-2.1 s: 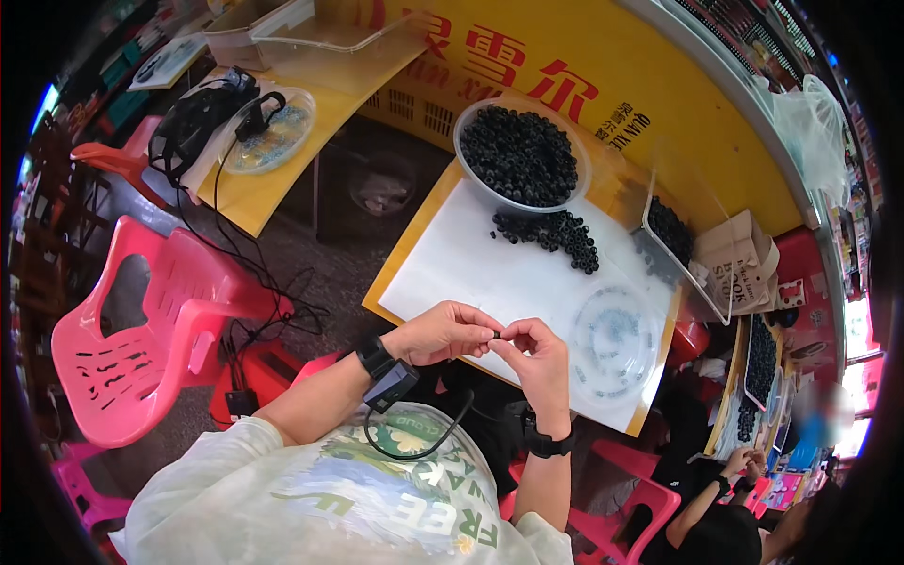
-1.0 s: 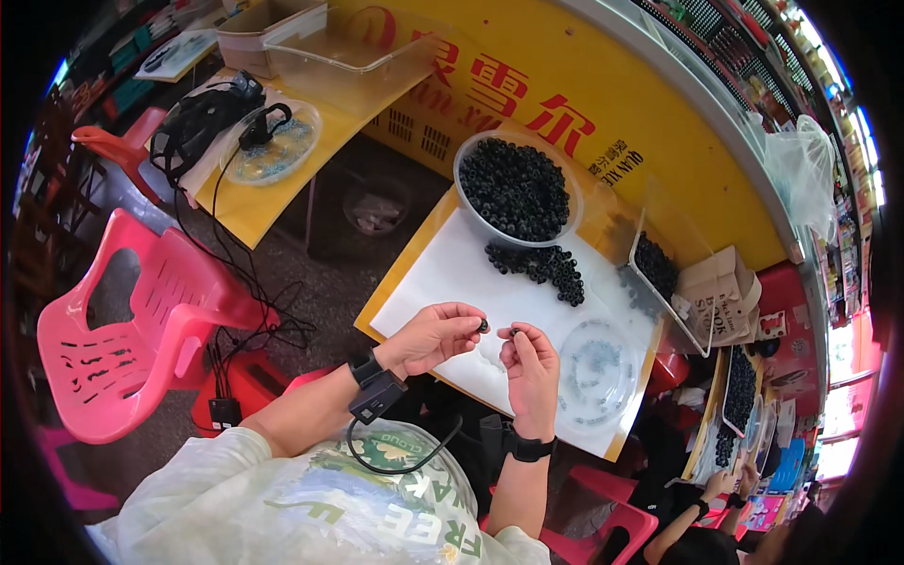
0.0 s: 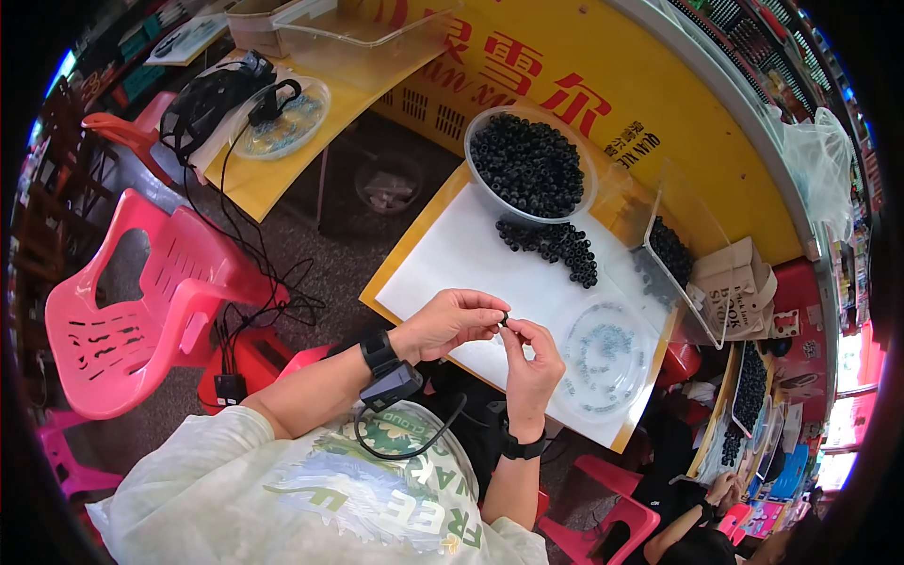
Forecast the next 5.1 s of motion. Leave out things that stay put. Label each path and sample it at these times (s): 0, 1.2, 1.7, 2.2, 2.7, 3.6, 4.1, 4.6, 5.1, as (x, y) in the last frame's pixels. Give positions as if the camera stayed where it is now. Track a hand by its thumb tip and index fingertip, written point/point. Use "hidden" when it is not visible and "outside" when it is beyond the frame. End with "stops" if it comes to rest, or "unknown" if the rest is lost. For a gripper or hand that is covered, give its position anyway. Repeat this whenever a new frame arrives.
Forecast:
small black plastic ring: hidden hidden (554, 265) (526, 277) (494, 309) (478, 295) (481, 302) (502, 325) (512, 337)
left hand: (496, 314)/(505, 309) (497, 323)/(507, 332) (478, 308)/(488, 312) (487, 299)/(491, 295) (488, 309)/(491, 303) (470, 289)/(478, 285) (474, 297)/(484, 296) (497, 318)/(506, 318) (503, 330)/(513, 329)
right hand: (506, 333)/(514, 322) (625, 270)/(629, 259) (554, 274)/(559, 264) (530, 283)/(530, 275) (499, 317)/(500, 306) (542, 339)/(555, 325) (610, 393)/(614, 387) (613, 385)/(616, 381) (610, 378)/(612, 368)

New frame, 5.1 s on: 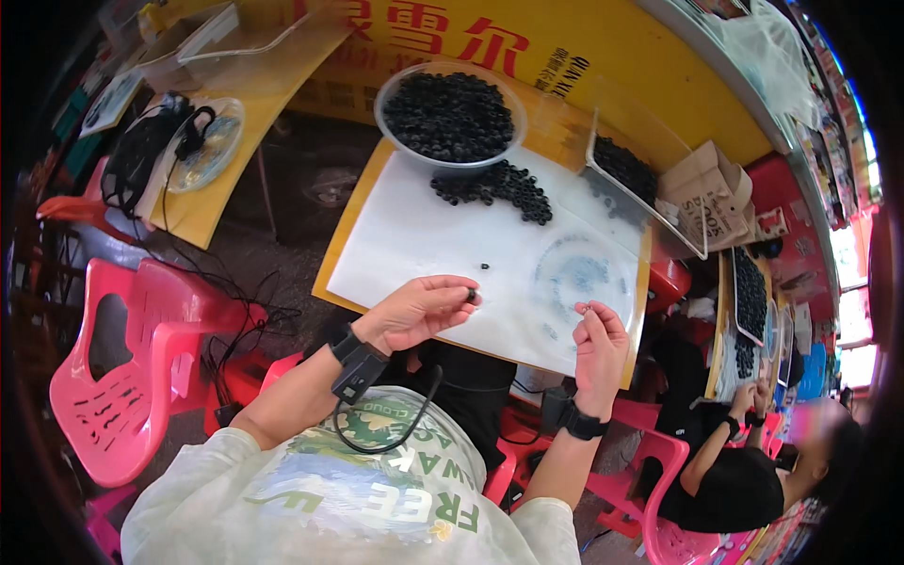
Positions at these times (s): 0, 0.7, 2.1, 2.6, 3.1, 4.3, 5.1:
small black plastic insert: (484, 266) (484, 266) (469, 286) (463, 291) (458, 290) (462, 300) hidden
left hand: (459, 289)/(472, 286) (454, 288)/(466, 285) (445, 279)/(452, 276) (450, 284)/(457, 277) (446, 277)/(454, 279) (446, 294)/(457, 297) (425, 289)/(431, 286)
right hand: (591, 314)/(590, 303) (474, 301)/(479, 290) (472, 296)/(477, 285) (463, 301)/(468, 295) (460, 302)/(465, 295) (465, 306)/(466, 286) (495, 206)/(502, 201)

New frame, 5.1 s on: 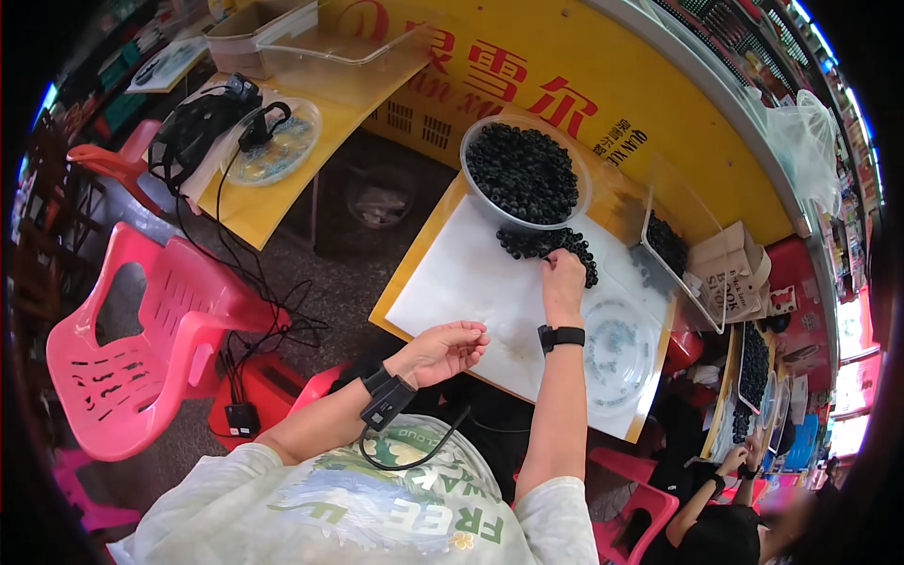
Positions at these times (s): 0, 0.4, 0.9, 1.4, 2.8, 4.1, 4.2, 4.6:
small black plastic ring: hidden (519, 328) (509, 347) (497, 339) (516, 331) (506, 322) (505, 321) (513, 325)
left hand: (476, 332)/(481, 329) (503, 318)/(512, 314) (504, 342)/(512, 336) (491, 334)/(502, 330) (508, 332)/(514, 326) (494, 324)/(505, 315) (494, 325)/(505, 315) (502, 326)/(510, 318)
right hand: (545, 262)/(552, 258) (517, 331)/(524, 316) (609, 390)/(612, 382) (605, 384)/(607, 376) (513, 354)/(522, 338) (518, 328)/(519, 315) (518, 327)/(520, 317) (519, 332)/(524, 328)

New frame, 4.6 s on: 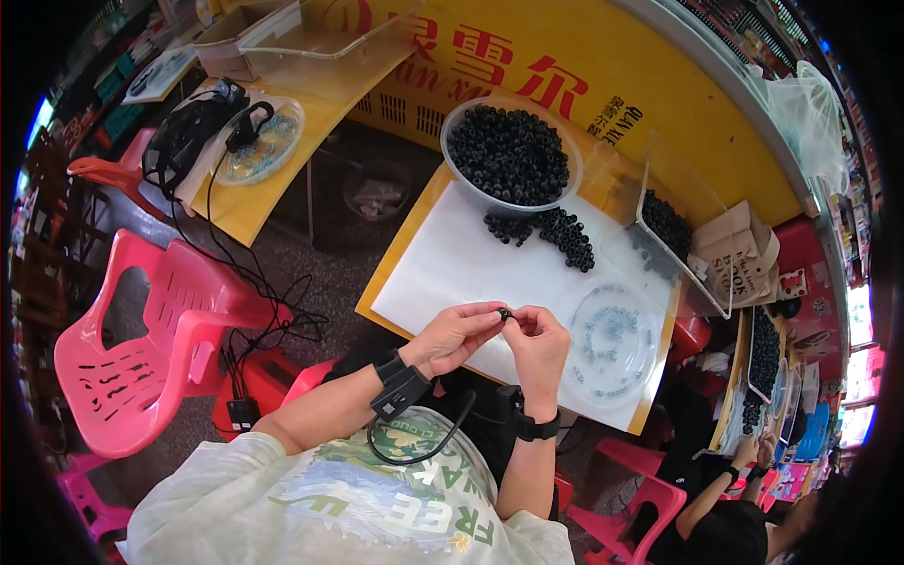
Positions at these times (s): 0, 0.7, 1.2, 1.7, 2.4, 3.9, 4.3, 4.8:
small black plastic ring: (504, 312) (518, 292) (518, 324) (516, 323) (519, 325) (506, 343) hidden hidden
small black plastic insert: hidden (552, 318) (530, 327) (530, 326) (524, 330) (510, 346) hidden hidden
small black plastic ring: hidden (530, 291) (564, 278) (564, 278) (564, 278) (564, 278) (564, 278) (504, 310)
left hand: (493, 313)/(502, 306) (511, 293)/(515, 288) (508, 322)/(518, 314) (505, 322)/(513, 313) (508, 326)/(517, 317) (501, 336)/(515, 333) (484, 323)/(499, 327) (485, 306)/(496, 308)
right hand: (510, 320)/(516, 316) (556, 322)/(555, 310) (534, 332)/(537, 319) (533, 334)/(538, 320) (528, 339)/(532, 328) (511, 352)/(514, 335) (621, 262)/(629, 255) (510, 317)/(512, 305)

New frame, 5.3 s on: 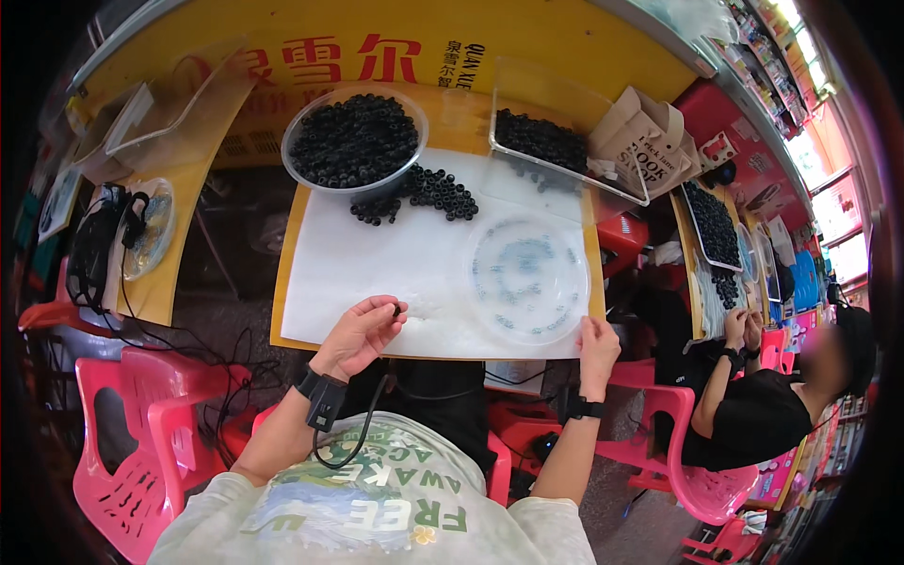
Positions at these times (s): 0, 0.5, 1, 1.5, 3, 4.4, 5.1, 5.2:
small black plastic ring: (395, 309) (394, 308) (393, 307) (407, 314) (359, 291) (390, 294) (395, 303) (406, 280)
left hand: (388, 306)/(391, 300) (384, 306)/(388, 301) (384, 310)/(390, 301) (399, 317)/(406, 306) (359, 295)/(363, 283) (387, 294)/(396, 283) (387, 305)/(405, 295) (384, 299)/(402, 291)
right hand: (582, 320)/(587, 317) (572, 335)/(569, 337) (567, 333)/(565, 341) (538, 301)/(540, 294) (402, 223)/(406, 217) (402, 309)/(406, 297) (408, 313)/(404, 292) (426, 287)/(423, 266)

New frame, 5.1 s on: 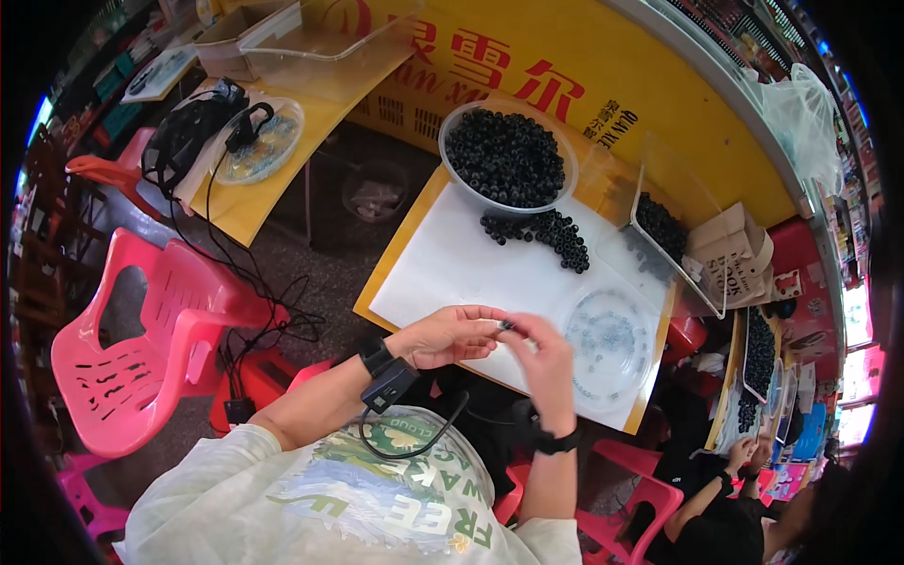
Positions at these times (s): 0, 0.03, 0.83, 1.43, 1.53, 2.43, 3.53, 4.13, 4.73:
small black plastic ring: (506, 325) (527, 310) hidden hidden hidden hidden hidden hidden hidden
small black plastic ring: hidden hidden hidden (489, 311) (486, 312) (490, 315) (487, 307) (507, 328) (488, 324)
small black plastic insert: hidden hidden hidden hidden hidden (497, 317) (533, 289) stops
left hand: (492, 322)/(505, 318) (490, 316)/(504, 313) (453, 295)/(468, 295) (479, 314)/(487, 304) (480, 317)/(488, 306) (479, 309)/(486, 304) (482, 300)/(489, 299) (504, 322)/(512, 321) (480, 314)/(491, 319)
right hand: (509, 337)/(514, 317) (535, 321)/(540, 301) (526, 240)/(530, 238) (492, 320)/(492, 310) (493, 321)/(493, 310) (501, 321)/(500, 315) (587, 356)/(591, 351) (513, 340)/(521, 334) (517, 310)/(519, 303)

